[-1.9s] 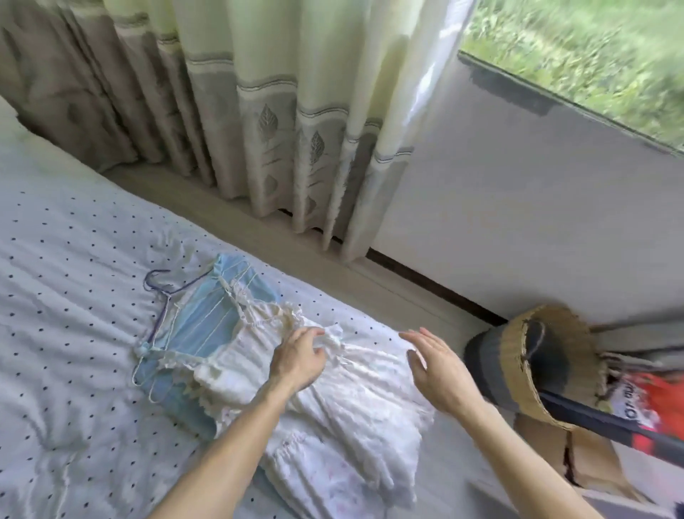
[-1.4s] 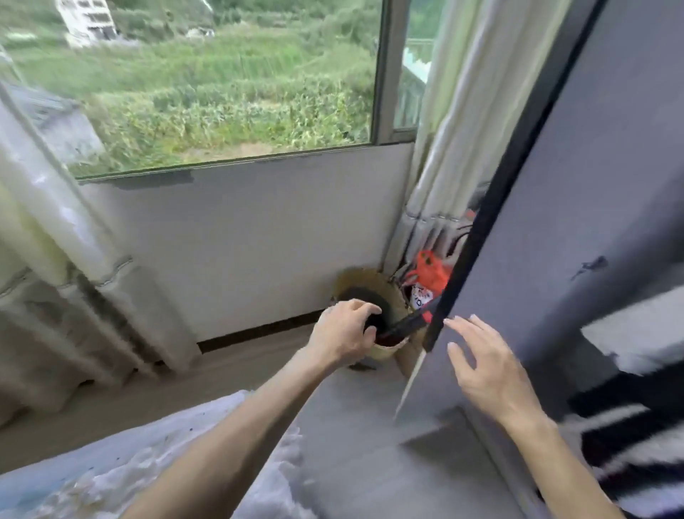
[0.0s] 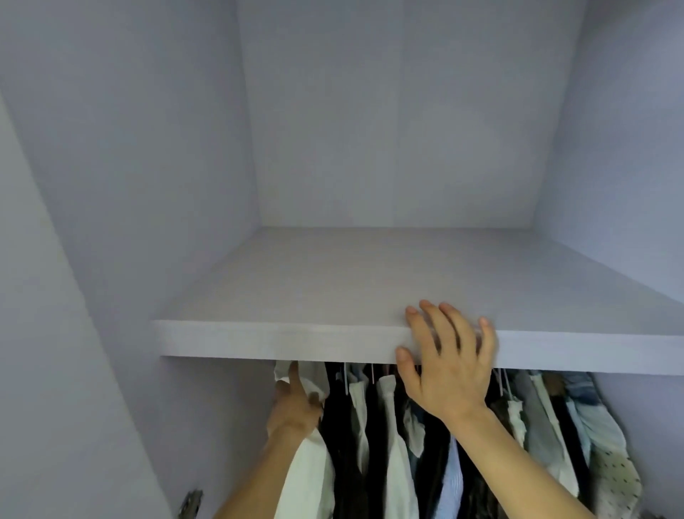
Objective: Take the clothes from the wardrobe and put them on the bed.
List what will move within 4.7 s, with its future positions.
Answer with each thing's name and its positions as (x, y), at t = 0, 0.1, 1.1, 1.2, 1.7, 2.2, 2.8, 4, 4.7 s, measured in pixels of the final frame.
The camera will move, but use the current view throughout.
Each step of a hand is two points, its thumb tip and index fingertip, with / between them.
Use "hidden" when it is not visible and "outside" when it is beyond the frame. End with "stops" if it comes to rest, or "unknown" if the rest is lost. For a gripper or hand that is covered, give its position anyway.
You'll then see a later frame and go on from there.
white pleated blouse on hanger: (305, 460) (307, 469) outside outside hidden hidden hidden hidden hidden
left hand: (316, 392)/(293, 362) (309, 395)/(295, 371) outside outside unknown
right hand: (405, 337)/(416, 302) (405, 338)/(417, 303) (402, 350)/(414, 305) (385, 379)/(396, 326) outside unknown

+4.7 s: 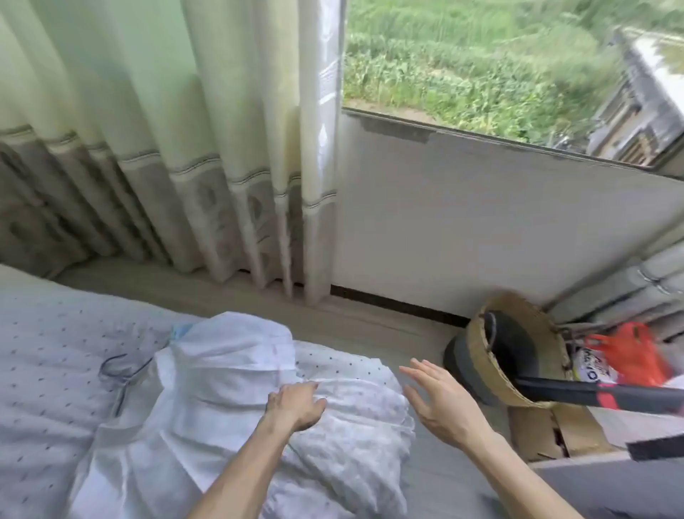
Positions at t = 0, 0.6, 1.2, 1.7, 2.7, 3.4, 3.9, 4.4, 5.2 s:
left hand: (323, 398)/(317, 387) outside unknown
right hand: (405, 386)/(399, 365) outside unknown

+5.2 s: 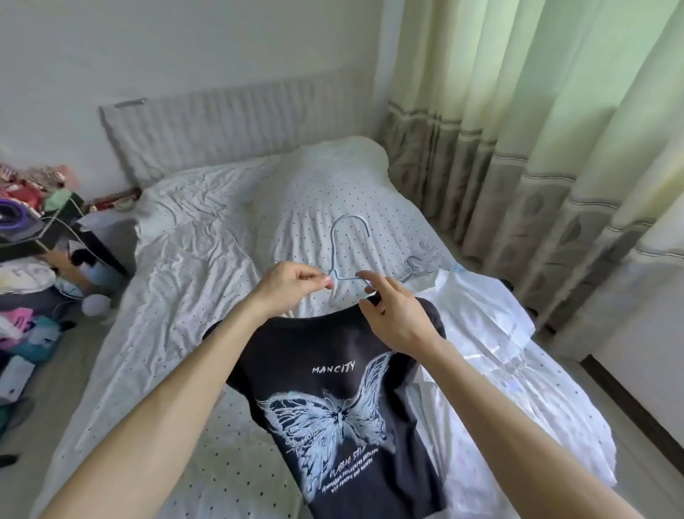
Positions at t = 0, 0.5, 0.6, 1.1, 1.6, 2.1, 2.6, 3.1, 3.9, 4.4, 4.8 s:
black butterfly T-shirt on hanger: (337, 412) (330, 360) (330, 359) (332, 378) (332, 387) stops
left hand: (330, 276)/(333, 285) (311, 270)/(312, 278) (310, 270)/(311, 278) (310, 286)/(310, 291) (309, 300)/(310, 297) (389, 369)/(391, 359) outside unknown
right hand: (364, 301)/(358, 274) (371, 331)/(376, 307) (369, 345)/(374, 324) (359, 395)/(357, 371) (361, 399)/(358, 378) (427, 384)/(427, 377) outside unknown

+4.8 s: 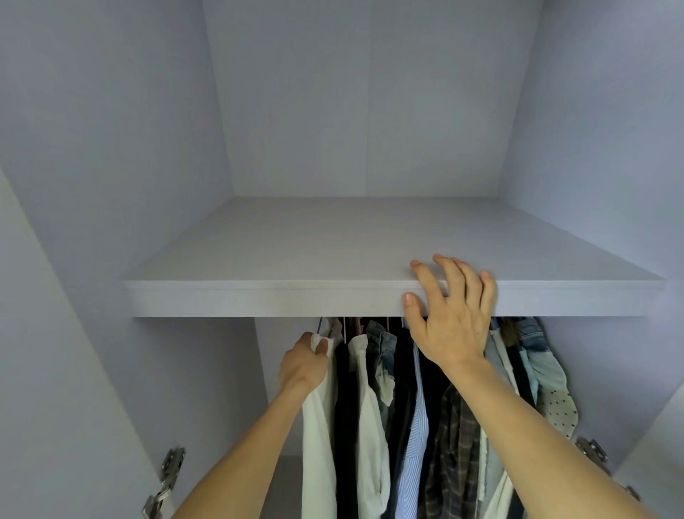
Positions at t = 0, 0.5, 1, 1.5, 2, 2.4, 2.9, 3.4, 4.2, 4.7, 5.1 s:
white trousers on blue hanger: (318, 428) (298, 448) outside outside hidden hidden hidden hidden hidden hidden hidden
left hand: (321, 338)/(318, 344) (282, 379)/(287, 387) outside unknown
right hand: (414, 285)/(423, 259) (413, 290)/(422, 260) (310, 460)/(316, 403) outside unknown

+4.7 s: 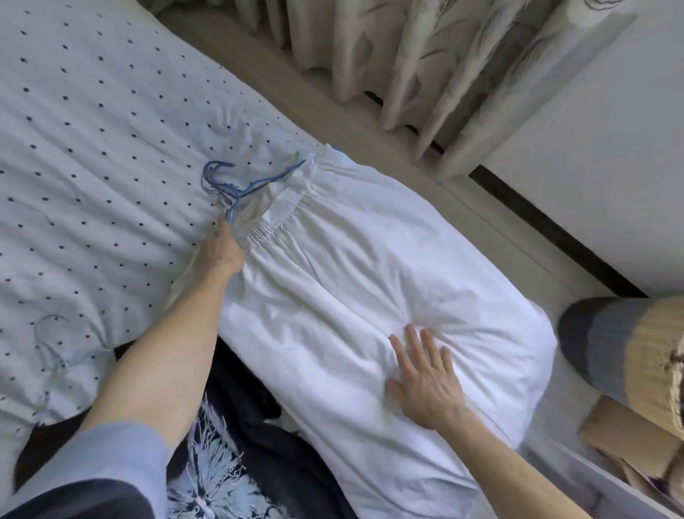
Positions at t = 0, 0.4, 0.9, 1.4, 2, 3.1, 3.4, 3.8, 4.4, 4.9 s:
white trousers on blue hanger: (374, 321) (396, 322) stops
left hand: (235, 245)/(222, 217) (287, 308)/(271, 277) outside unknown
right hand: (391, 382)/(395, 336) (426, 389)/(428, 350) outside unknown

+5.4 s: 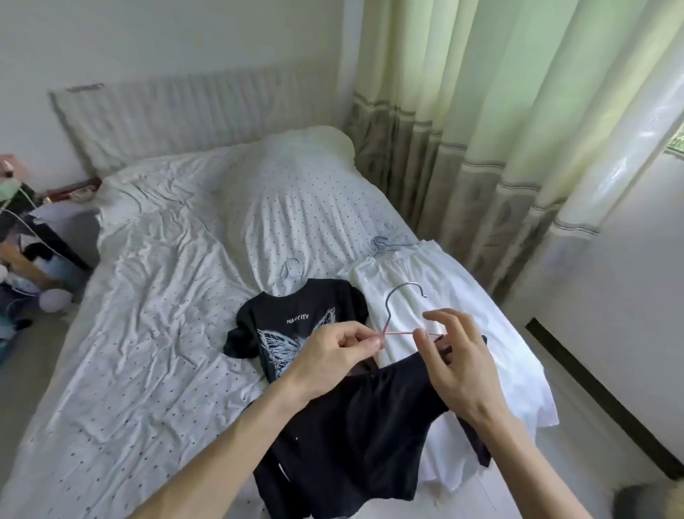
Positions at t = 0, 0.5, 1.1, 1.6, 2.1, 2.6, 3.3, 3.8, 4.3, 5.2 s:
black long-sleeve top on pink hanger: (358, 439) (339, 379) (300, 317) (302, 331) (306, 347) (306, 336) (306, 336) hidden hidden hidden
left hand: (380, 339)/(385, 347) (318, 265)/(323, 268) (275, 230)/(278, 235) (279, 264)/(286, 263) (283, 281)/(283, 283) (300, 297)/(299, 291) (585, 416)/(611, 406) unknown
right hand: (419, 334)/(420, 320) (416, 315)/(424, 310) (354, 322)/(370, 316) (343, 355)/(364, 345) (334, 360)/(343, 353) (350, 350)/(353, 349) outside unknown

